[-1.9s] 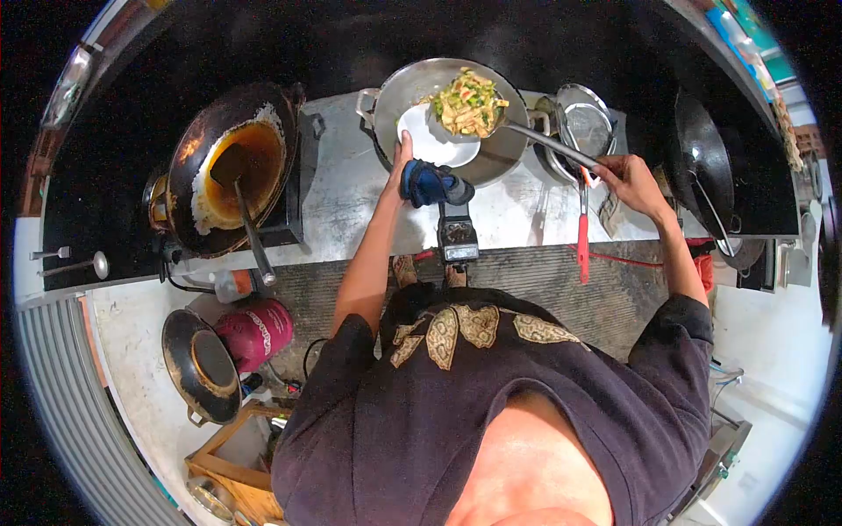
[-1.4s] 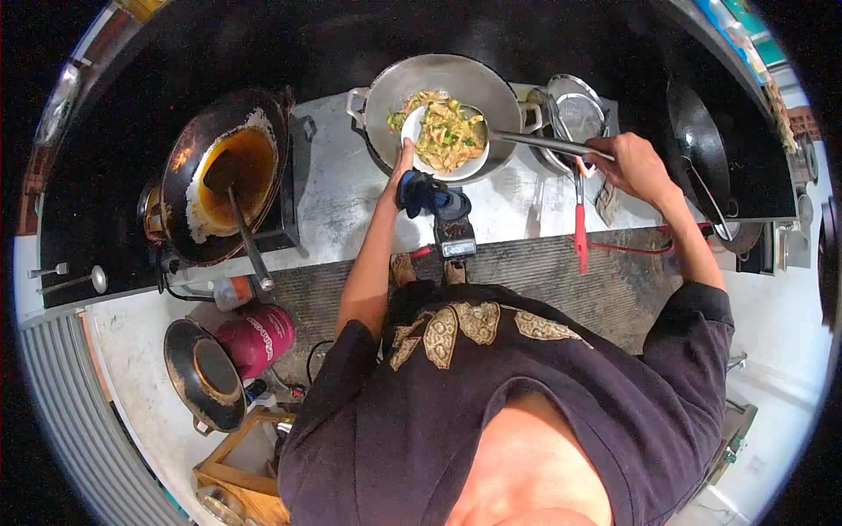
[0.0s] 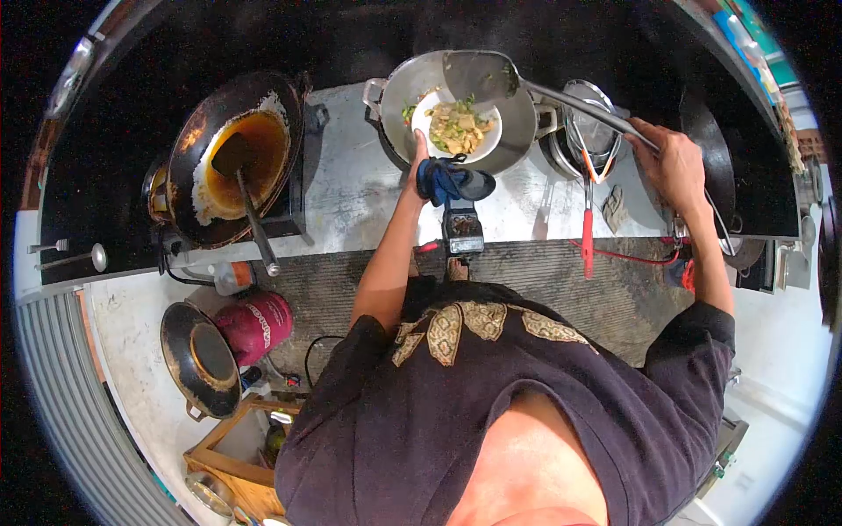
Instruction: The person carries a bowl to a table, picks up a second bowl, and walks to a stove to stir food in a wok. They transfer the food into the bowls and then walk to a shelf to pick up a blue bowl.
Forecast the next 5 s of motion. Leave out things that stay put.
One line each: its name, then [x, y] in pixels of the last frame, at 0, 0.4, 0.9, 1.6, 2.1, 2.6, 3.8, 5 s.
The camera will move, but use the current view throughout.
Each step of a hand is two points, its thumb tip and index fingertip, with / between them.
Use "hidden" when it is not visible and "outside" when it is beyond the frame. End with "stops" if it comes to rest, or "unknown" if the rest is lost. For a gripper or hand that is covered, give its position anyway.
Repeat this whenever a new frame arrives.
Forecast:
white serving bowl: [457, 126] [406, 155] [374, 185] [379, 166] stops
long metal spatula: [546, 93] [537, 102] [493, 100] [490, 106] [468, 110] [461, 63] [468, 124] [494, 163]
blue and black oven mitt: [453, 181] [407, 216] [384, 246] [390, 226] stops
left hand: [413, 131]/[450, 134] [364, 166]/[404, 170] [332, 193]/[369, 187] [343, 186]/[374, 178] [339, 188]/[370, 179] [334, 188]/[366, 177] [343, 186]/[372, 175] [341, 186]/[371, 177]
right hand: [634, 138]/[635, 123] [594, 112]/[602, 109] [533, 101]/[543, 96] [545, 121]/[551, 117] [508, 109]/[521, 107] [509, 70]/[509, 71] [521, 137]/[531, 136] [537, 199]/[544, 205]

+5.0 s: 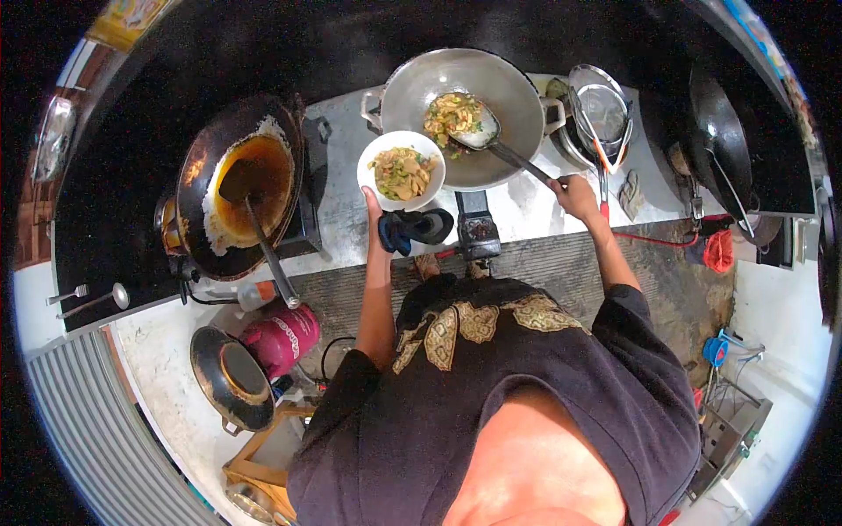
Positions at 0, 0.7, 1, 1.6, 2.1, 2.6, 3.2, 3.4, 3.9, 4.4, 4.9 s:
white serving bowl: [401, 171] [398, 174] [397, 172] [402, 172] hidden hidden hidden hidden [359, 216] [334, 333] [322, 333]
long metal spatula: [507, 153] [503, 118] [499, 131] [501, 168] [471, 167] [451, 160] [473, 138] [477, 138] [512, 122] [454, 108] [364, 133]
blue and black oven mitt: [413, 229] [411, 232] [412, 228] [411, 227] hidden hidden hidden hidden [379, 280] [375, 379] [365, 374]
right hand: [551, 183]/[558, 189] [540, 126]/[553, 126] [542, 155]/[546, 162] [579, 216]/[582, 211] [587, 228]/[595, 204] [573, 211]/[575, 186] [609, 197]/[611, 170] [622, 192]/[625, 166] [589, 139]/[591, 127] [487, 68]/[495, 68] [416, 91]/[414, 90]

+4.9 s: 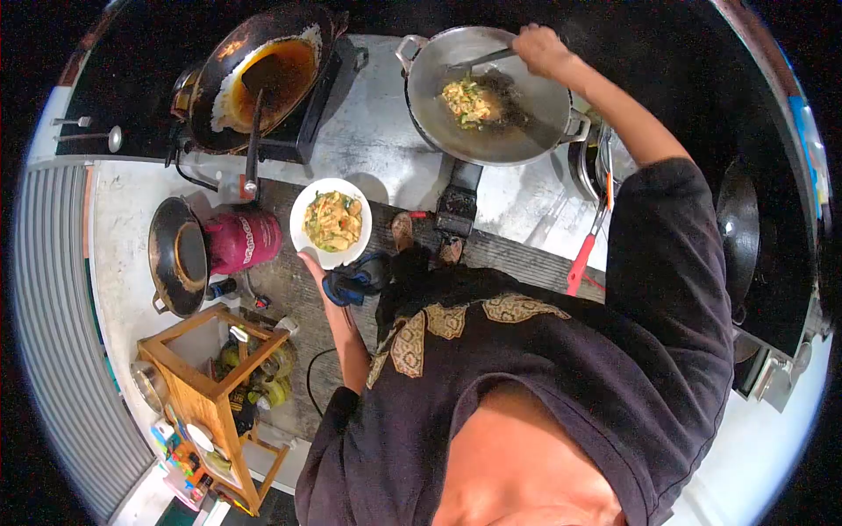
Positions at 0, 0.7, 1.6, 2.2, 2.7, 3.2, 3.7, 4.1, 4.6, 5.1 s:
white serving bowl: [330, 222] [320, 236] [302, 242] [292, 244] [263, 248] [259, 225] [258, 227] [258, 227] hidden hidden
long metal spatula: [480, 60] [503, 108] [539, 89] hidden hidden hidden hidden hidden hidden hidden
large white bowl: hidden [230, 304] [230, 304] [230, 304] [242, 301] [250, 289] [262, 281] [298, 428] [316, 504] outside
blue and black oven mitt: [355, 279] [360, 276] [345, 256] [331, 256] [300, 284] [286, 266] [291, 264] [328, 406] [333, 487] [334, 515]
left hand: [298, 254]/[314, 236] [303, 264]/[318, 247] [301, 274]/[303, 260] [288, 268]/[289, 264] [268, 298]/[275, 290] [267, 283]/[263, 284] [273, 279]/[264, 285] [310, 419]/[305, 419] [328, 496]/[328, 496] [335, 524]/[338, 523]
right hand: [531, 55]/[530, 54] [541, 134]/[527, 111] [476, 95]/[477, 93] [314, 224]/[299, 219] [279, 232]/[272, 227] [275, 213]/[272, 213] [275, 224]/[282, 226] [304, 318]/[309, 314] [303, 438]/[307, 435] [297, 495]/[300, 491]

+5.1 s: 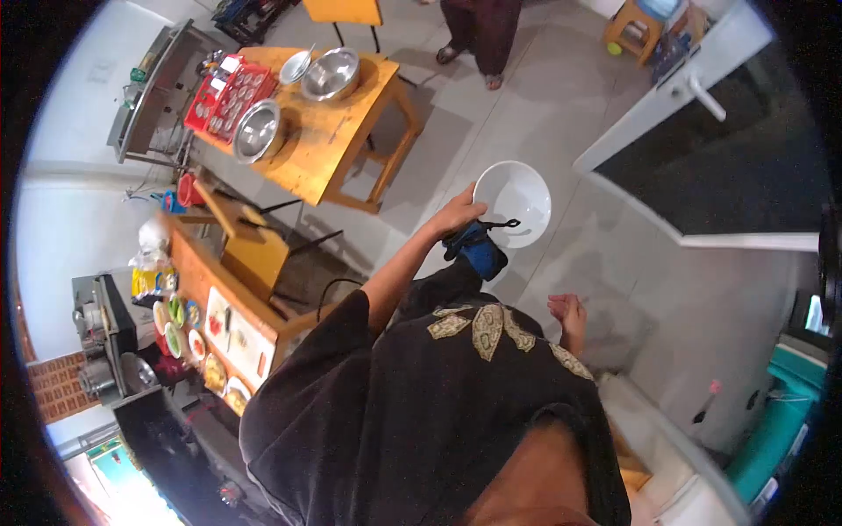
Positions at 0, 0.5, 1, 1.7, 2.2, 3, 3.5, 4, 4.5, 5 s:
large white bowl: [512, 204] [593, 17] outside outside outside outside outside outside outside outside
blue and black oven mitt: [478, 249] [557, 48] outside outside outside outside outside outside stops
left hand: [485, 206]/[488, 182] [568, 25]/[570, 24] outside outside outside outside outside outside outside outside
right hand: [572, 290]/[562, 294] [638, 56]/[621, 63] [624, 5]/[620, 8] outside outside outside outside outside outside outside

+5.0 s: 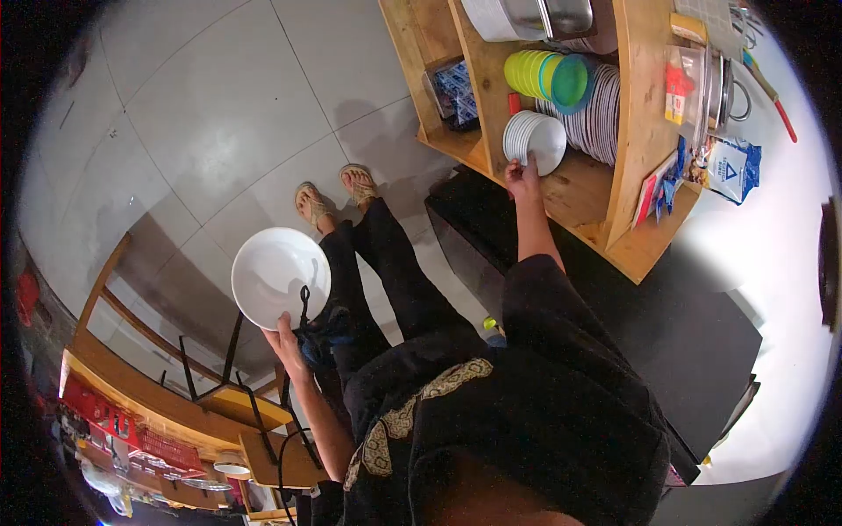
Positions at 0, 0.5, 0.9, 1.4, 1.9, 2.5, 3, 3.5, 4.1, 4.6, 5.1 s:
large white bowl: [280, 279] [254, 238] outside hidden hidden hidden hidden hidden hidden hidden hidden
small white bowl: [545, 145] [544, 149] [484, 152] [440, 115] [368, 122] [335, 206] [374, 335] [432, 397] [448, 459] [412, 482] [368, 496]
blue and black oven mitt: [325, 338] [310, 313] outside outside outside outside [439, 215] [496, 351] [475, 456] [434, 480] [382, 493]
left hand: [281, 312]/[263, 302] [251, 290]/[228, 270] outside unknown
right hand: [533, 152]/[518, 158] [533, 170]/[528, 163] [488, 177]/[477, 178] [439, 129]/[418, 146] [361, 131]/[336, 143] [326, 224]/[301, 214] [366, 350]/[353, 340] [429, 409]/[425, 402] [448, 464]/[448, 459] [412, 484]/[413, 477] [375, 505]/[371, 499]

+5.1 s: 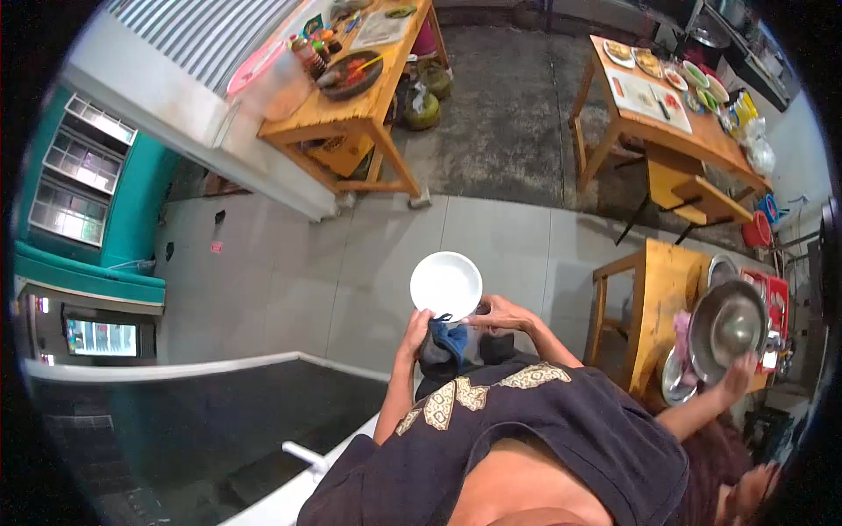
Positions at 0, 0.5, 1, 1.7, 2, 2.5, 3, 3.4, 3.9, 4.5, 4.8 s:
small white bowl: [446, 287] [480, 70] [549, 10] outside outside outside outside stops
blue and black oven mitt: [445, 345] [472, 102] [537, 19] outside outside outside outside stops
left hand: [431, 309]/[435, 308] [467, 77]/[474, 82] [538, 3]/[539, 13] outside outside outside outside stops
right hand: [466, 319]/[470, 313] [588, 163]/[588, 168] [576, 13]/[571, 17] outside outside outside outside outside outside outside outside

